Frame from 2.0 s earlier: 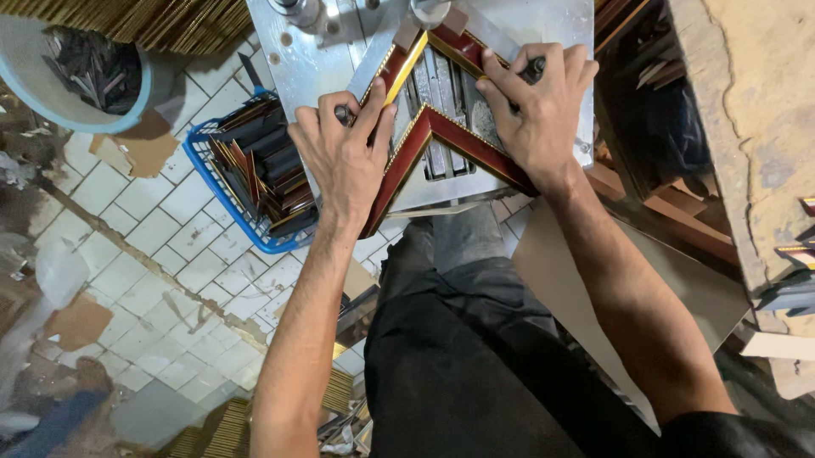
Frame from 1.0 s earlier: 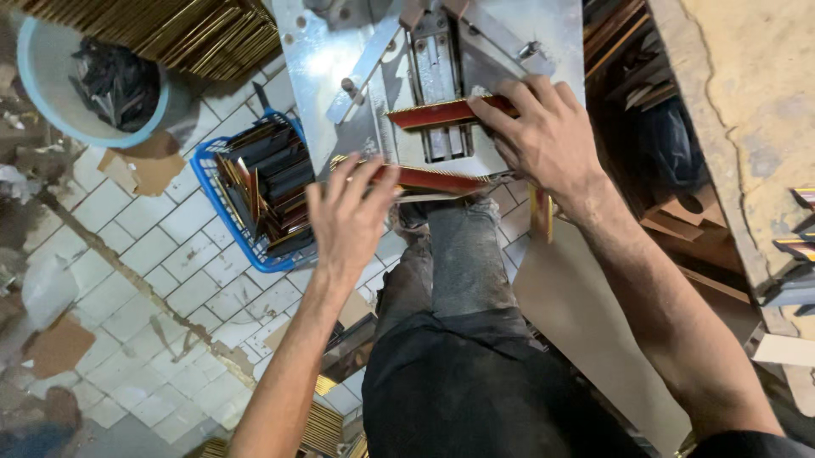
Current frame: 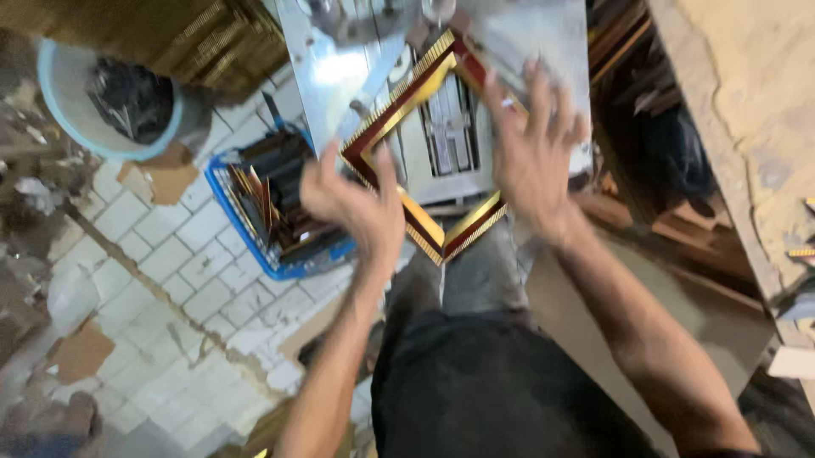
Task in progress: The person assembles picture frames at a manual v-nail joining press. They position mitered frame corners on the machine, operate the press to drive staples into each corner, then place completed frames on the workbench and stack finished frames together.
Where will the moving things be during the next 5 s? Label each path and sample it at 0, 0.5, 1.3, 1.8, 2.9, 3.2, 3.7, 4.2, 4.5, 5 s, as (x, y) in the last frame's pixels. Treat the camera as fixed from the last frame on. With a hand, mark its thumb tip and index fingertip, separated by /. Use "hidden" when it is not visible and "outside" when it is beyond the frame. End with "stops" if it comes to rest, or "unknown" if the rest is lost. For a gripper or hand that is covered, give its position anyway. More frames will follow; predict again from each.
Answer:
red and gold picture frame: (443, 146) (477, 170) (454, 141) (482, 207) outside stops
red and gold molding strip: hidden hidden hidden hidden (809, 180) (577, 161) (399, 80) stops
red and gold molding strip: hidden hidden hidden hidden (771, 258) (801, 230) (496, 106) (485, 68) (482, 65) (474, 62)
left hand: (390, 158)/(335, 147) (415, 148)/(391, 112) (411, 108)/(397, 90) (420, 223)/(407, 213) (748, 200)/(753, 172) (552, 203)/(541, 175) (398, 127)/(387, 103) (407, 115)/(394, 89) (404, 111)/(391, 90) (400, 111)/(387, 90)
right hand: (503, 124)/(487, 87) (524, 163)/(562, 146) (478, 90)/(494, 67) (539, 222)/(550, 210) (813, 249)/outside outside (527, 147)/(526, 123) (490, 98)/(488, 66) (488, 94)/(488, 63) (480, 93)/(489, 66)

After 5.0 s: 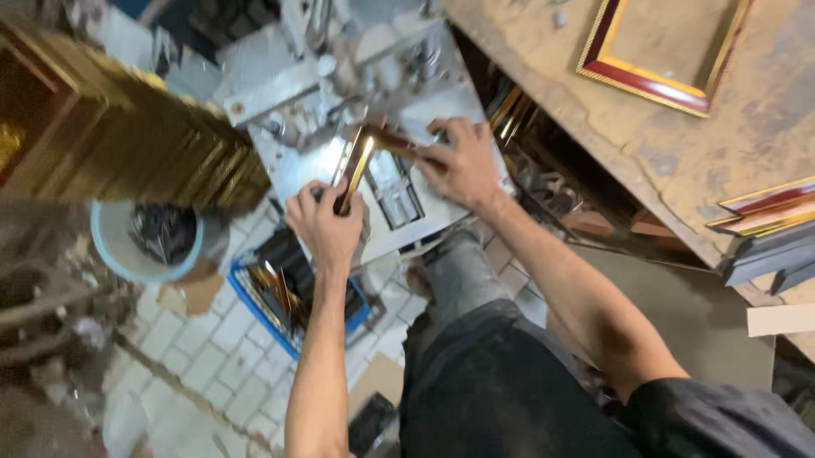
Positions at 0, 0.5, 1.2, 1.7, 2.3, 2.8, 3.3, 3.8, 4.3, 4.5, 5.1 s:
red and gold picture frame: hidden hidden hidden hidden hidden hidden hidden (427, 207) (408, 192) stops
red and gold molding strip: (354, 168) (348, 184) (348, 184) (348, 184) (348, 184) (348, 184) (348, 184) hidden hidden hidden hidden
red and gold molding strip: hidden hidden (711, 172) (340, 248) (356, 166) (359, 166) (355, 161) hidden hidden hidden hidden
red and gold molding strip: hidden hidden outside (410, 158) (447, 160) (416, 142) (415, 142) hidden hidden hidden hidden
left hand: (359, 193)/(344, 181) (492, 215)/(493, 201) (678, 198)/(681, 168) (370, 268)/(345, 254) (360, 199)/(349, 187) (367, 189)/(353, 172) (361, 175)/(350, 165) (414, 247)/(412, 226) (359, 185)/(345, 176) (367, 178)/(354, 165) (389, 242)/(357, 247)
right hand: (413, 166)/(412, 146) (713, 235)/(714, 206) outside (459, 181)/(433, 155) (467, 186)/(463, 168) (425, 162)/(417, 145) (419, 153)/(418, 137) (441, 192)/(416, 164) (432, 159)/(429, 135) (417, 156)/(413, 133) (424, 171)/(420, 127)

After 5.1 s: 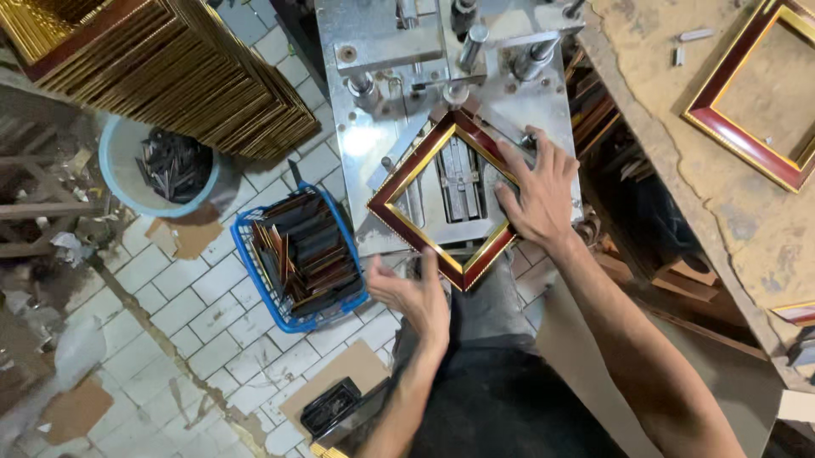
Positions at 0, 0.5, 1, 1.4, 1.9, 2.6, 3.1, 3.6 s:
red and gold picture frame: (456, 200) (360, 273) (478, 221) (460, 201) (457, 194) (680, 106) (720, 96) (720, 96)
left hand: (435, 241)/(398, 238) (269, 288)/(290, 281) (452, 181)/(435, 154) (428, 172)/(418, 158) (421, 163)/(395, 139) (407, 242)/(382, 235) (588, 250)/(590, 225) (603, 253)/(608, 225)
right hand: (492, 178)/(501, 133) (500, 181)/(501, 125) (500, 194)/(497, 149) (480, 156)/(485, 134) (477, 167)/(485, 131) (665, 193)/(688, 166) (780, 349)/outside (741, 303)/(790, 284)

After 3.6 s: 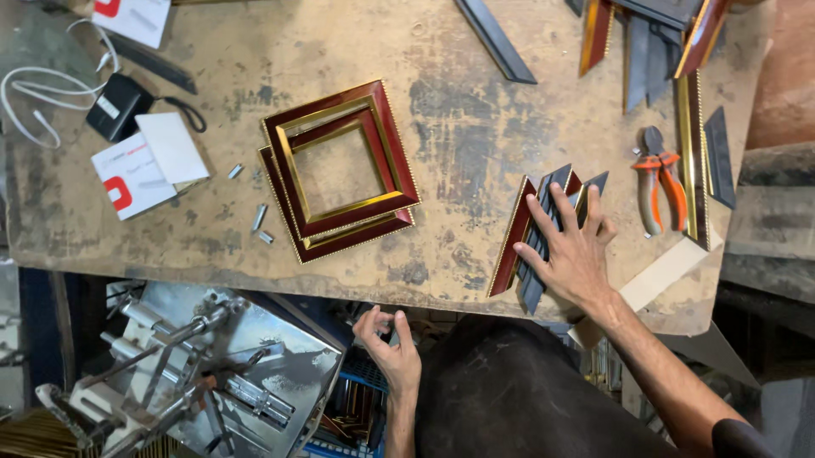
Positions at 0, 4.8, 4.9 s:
red and gold molding strip: hidden (397, 291) (365, 356)
left hand: (401, 316)/(375, 307) outside/(262, 428) (396, 360)/(388, 331)
right hand: (514, 250)/(529, 201) (401, 339)/(408, 308) (396, 377)/(386, 352)

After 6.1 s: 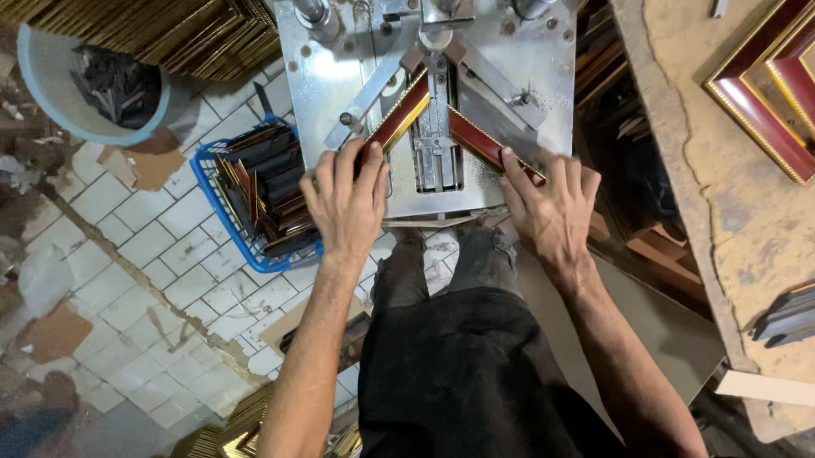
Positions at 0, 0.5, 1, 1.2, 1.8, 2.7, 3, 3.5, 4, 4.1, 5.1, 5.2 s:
red and gold molding strip: (395, 121) (403, 105) (399, 106) (401, 96) (368, 113) (368, 113) (368, 113) (368, 113) (368, 113) (368, 113) hidden hidden
red and gold molding strip: (490, 146) (475, 103) (472, 100) (473, 90) (474, 104) (474, 104) (474, 104) (456, 158) (471, 177) (471, 177) hidden hidden
red and gold molding strip: hidden hidden hidden hidden hidden (612, 245) (333, 231) (383, 123) (399, 91) (402, 93) hidden hidden
red and gold molding strip: hidden hidden hidden hidden hidden (629, 316) (569, 197) (457, 146) (475, 87) (474, 88) hidden hidden
left hand: (383, 160)/(371, 142) (402, 139)/(389, 115) (401, 134)/(390, 116) (404, 121)/(392, 103) (394, 232)/(378, 219) (620, 270)/(644, 263) (382, 262)/(360, 235) (350, 175)/(340, 152) (401, 123)/(389, 96) (403, 129)/(390, 104) (435, 210)/(441, 186) (407, 208)/(405, 187)
right hand: (513, 189)/(513, 157) (474, 124)/(481, 97) (466, 121)/(482, 103) (465, 109)/(480, 89) (694, 233)/(689, 209) (636, 278)/(618, 275) (590, 231)/(595, 204) (491, 178)/(491, 148) (483, 121)/(484, 97) (479, 119)/(481, 95) (487, 160)/(469, 127) (492, 173)/(471, 142)

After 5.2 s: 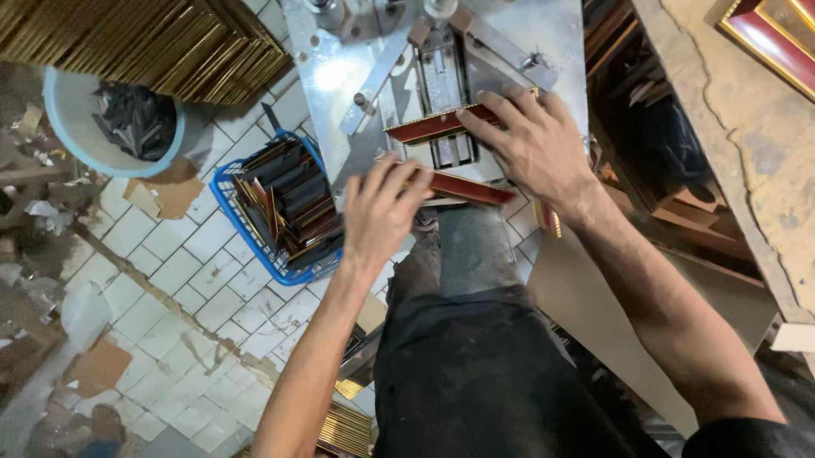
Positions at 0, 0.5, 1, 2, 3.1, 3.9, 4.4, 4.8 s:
red and gold picture frame: (774, 32) (774, 32) (774, 32) (774, 32) (774, 32) (774, 32) outside outside
red and gold picture frame: (458, 155) (450, 137) (441, 145) (456, 163) (420, 184) (757, 53) outside outside
left hand: (425, 192)/(421, 172) (407, 117)/(396, 101) (430, 217)/(399, 222) (425, 153)/(405, 120) (410, 228)/(390, 215) (620, 105)/(601, 75) outside outside
right hand: (505, 146)/(480, 117) (474, 88)/(482, 62) (489, 122)/(492, 51) (494, 134)/(488, 71) (467, 263)/(452, 233) (678, 128)/(701, 66) outside outside

